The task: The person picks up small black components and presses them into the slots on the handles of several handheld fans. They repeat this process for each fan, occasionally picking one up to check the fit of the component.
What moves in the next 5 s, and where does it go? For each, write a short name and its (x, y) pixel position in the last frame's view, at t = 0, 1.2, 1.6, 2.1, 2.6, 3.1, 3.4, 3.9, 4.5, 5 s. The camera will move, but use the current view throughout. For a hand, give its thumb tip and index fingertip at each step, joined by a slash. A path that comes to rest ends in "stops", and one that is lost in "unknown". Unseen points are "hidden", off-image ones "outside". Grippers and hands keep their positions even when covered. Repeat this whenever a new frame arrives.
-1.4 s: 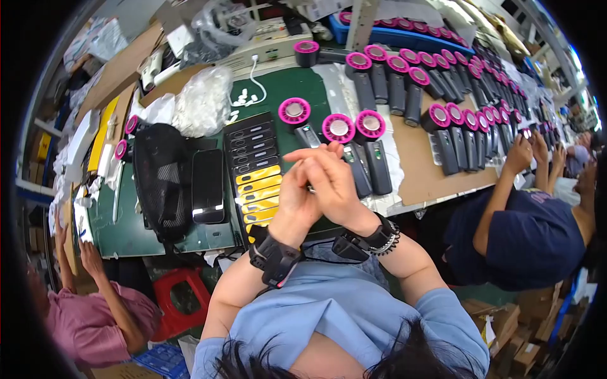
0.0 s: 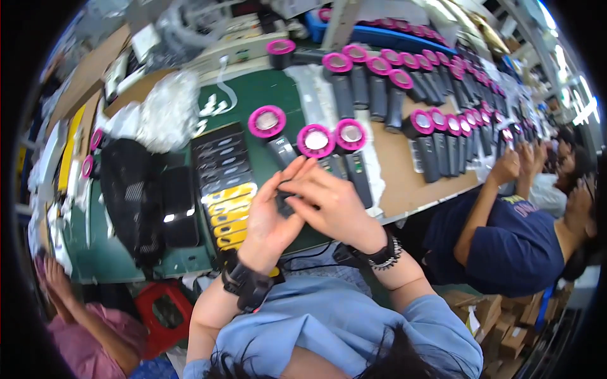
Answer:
pink and black handheld fan: (324, 161) (324, 161) (324, 161) (324, 161) (324, 161) (315, 166) stops
small black oval component: hidden (329, 206) (332, 199) (331, 195) (357, 181) (317, 170) (312, 168) (310, 168) (311, 170) (315, 168)
left hand: (277, 171)/(303, 157) (325, 195)/(325, 216) (326, 196)/(327, 217) (327, 197)/(329, 214) (337, 213)/(347, 196) (304, 228)/(328, 199) (291, 226)/(314, 192) (287, 225)/(310, 192) (284, 207)/(305, 176) (286, 207)/(310, 177)
right hand: (295, 195)/(291, 182) (333, 210)/(334, 205) (342, 219)/(345, 190) (334, 209)/(328, 188) (361, 190)/(355, 182) (330, 177)/(326, 174) (323, 176)/(321, 173) (324, 177)/(320, 170) (326, 182)/(318, 171) (328, 184)/(322, 170)

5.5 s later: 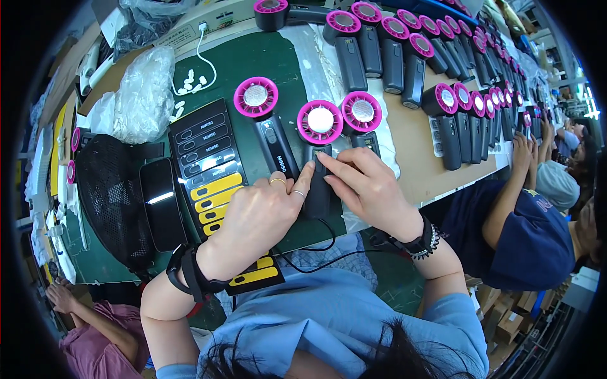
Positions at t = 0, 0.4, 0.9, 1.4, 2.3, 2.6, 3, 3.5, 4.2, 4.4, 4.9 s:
pink and black handheld fan: (364, 138) (364, 138) (364, 138) (364, 138) (364, 138) (364, 138) (364, 138) (364, 138) (352, 144) stops
small black oval component: hidden hidden hidden hidden hidden (343, 180) (350, 176) (381, 176) (374, 153) (372, 156) (374, 158)
left hand: (281, 194)/(307, 163) (284, 191)/(308, 165) (281, 195)/(309, 165) (287, 192)/(308, 166) (330, 155)/(363, 158) (321, 152)/(357, 162) (346, 176)/(349, 198) (359, 202)/(362, 193) (318, 197)/(348, 155) (318, 190)/(341, 148) (318, 191)/(345, 149)
right hand: (334, 179)/(325, 158) (333, 175)/(325, 156) (340, 180)/(333, 164) (345, 181)/(335, 168) (338, 193)/(331, 176) (354, 182)/(340, 173) (358, 178)/(350, 171) (380, 185)/(377, 167) (380, 156)/(374, 146) (383, 159)/(378, 150) (383, 162)/(378, 153)

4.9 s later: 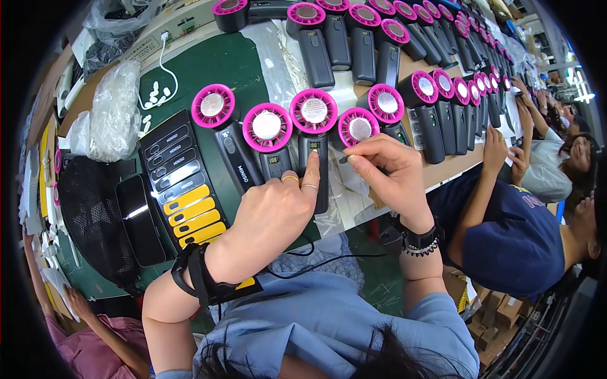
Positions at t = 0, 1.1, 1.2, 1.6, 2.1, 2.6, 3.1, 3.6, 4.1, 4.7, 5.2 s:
pink and black handheld fan with logo panel: (227, 138) (227, 138) (227, 138) (227, 138) (227, 138) (227, 138) (227, 138) (197, 147) (192, 149) stops
pink and black handheld fan: (275, 160) (275, 160) (275, 160) (275, 160) (275, 160) (275, 160) (275, 160) (230, 162) (228, 171) stops
pink and black handheld fan: (313, 148) hidden hidden (310, 148) (313, 152) (309, 140) (311, 138) (269, 138) (261, 144) stops
pink and black handheld fan: (360, 135) (360, 135) (360, 135) (360, 135) (360, 135) (370, 153) (351, 161) (308, 164) stops
small black oval component: (343, 159) (311, 153) (310, 153) (311, 153) (312, 157) hidden hidden hidden (263, 147) stops
right hand: (354, 162)/(348, 153) (328, 157)/(325, 147) (328, 157)/(325, 148) (328, 157)/(321, 148) (340, 157)/(332, 149) (376, 179)/(395, 141) (346, 188)/(376, 142) (306, 195)/(332, 146) (306, 225)/(302, 205) (305, 211)/(297, 198) (306, 215)/(301, 206)

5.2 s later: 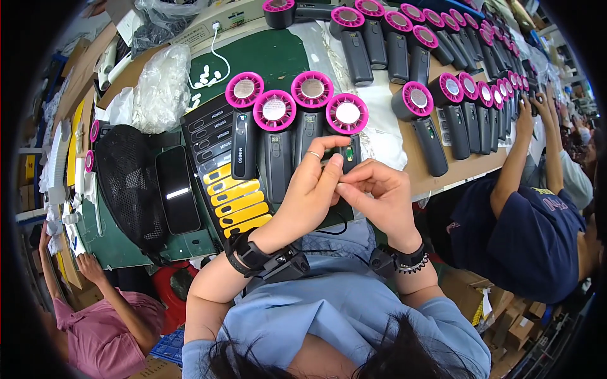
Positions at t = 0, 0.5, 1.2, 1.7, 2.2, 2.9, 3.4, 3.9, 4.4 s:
small black oval component: (339, 182) (351, 191) (352, 151) stops
left hand: (340, 157)/(350, 145) (348, 165)/(357, 159) (320, 202)/(347, 165) (321, 201)/(347, 165) (314, 194)/(338, 155) unknown
right hand: (344, 191)/(340, 181) (355, 196)/(355, 185) (362, 156)/(355, 146) (357, 155)/(349, 145) (360, 159)/(350, 144) (362, 162)/(355, 147) (359, 164)/(353, 150) (361, 149)/(362, 129) (353, 142)/(372, 112)

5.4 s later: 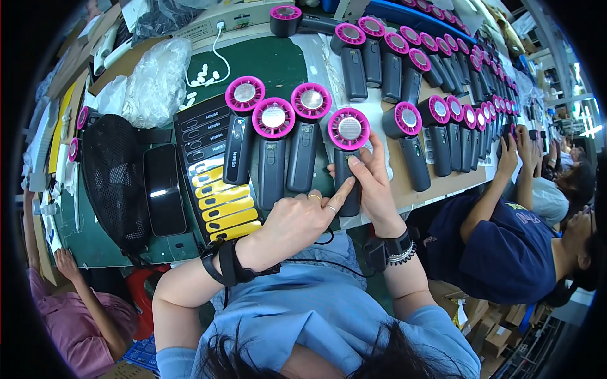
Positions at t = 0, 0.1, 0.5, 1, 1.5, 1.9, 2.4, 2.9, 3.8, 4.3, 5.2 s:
small black oval component: hidden hidden hidden hidden hidden hidden hidden hidden (328, 181) (354, 170) (433, 157)
left hand: (318, 209)/(348, 179) (316, 211)/(348, 180) (290, 208)/(327, 170) (286, 201)/(315, 161) unknown
right hand: (353, 156)/(362, 127) (354, 156)/(360, 127) (361, 156)/(363, 127) (372, 155)/(371, 128) (372, 165)/(371, 130) (360, 168)/(370, 131) (343, 167)/(362, 130) (352, 175)/(366, 141) (340, 187)/(338, 173) (363, 169)/(351, 164) (435, 163)/(431, 159)

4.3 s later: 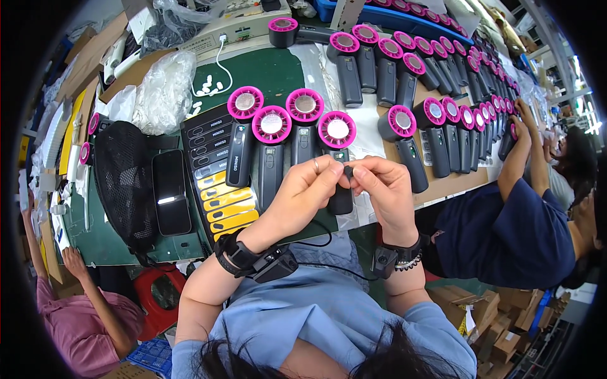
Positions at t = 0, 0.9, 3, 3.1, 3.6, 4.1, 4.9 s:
pink and black handheld fan: (406, 148) (406, 148) (392, 150) stops
small black oval component: (348, 171) (430, 158) (402, 155) (401, 154) (389, 155) (388, 154) (398, 169)
left hand: (335, 165)/(342, 186) (364, 188)/(365, 193) (350, 198)/(381, 166) (349, 199)/(380, 167) unknown
right hand: (357, 170)/(346, 166) (431, 165)/(428, 161) (410, 157)/(408, 148) (409, 157)/(407, 148) (394, 159)/(391, 152) (394, 156)/(393, 149) (401, 166)/(406, 156)

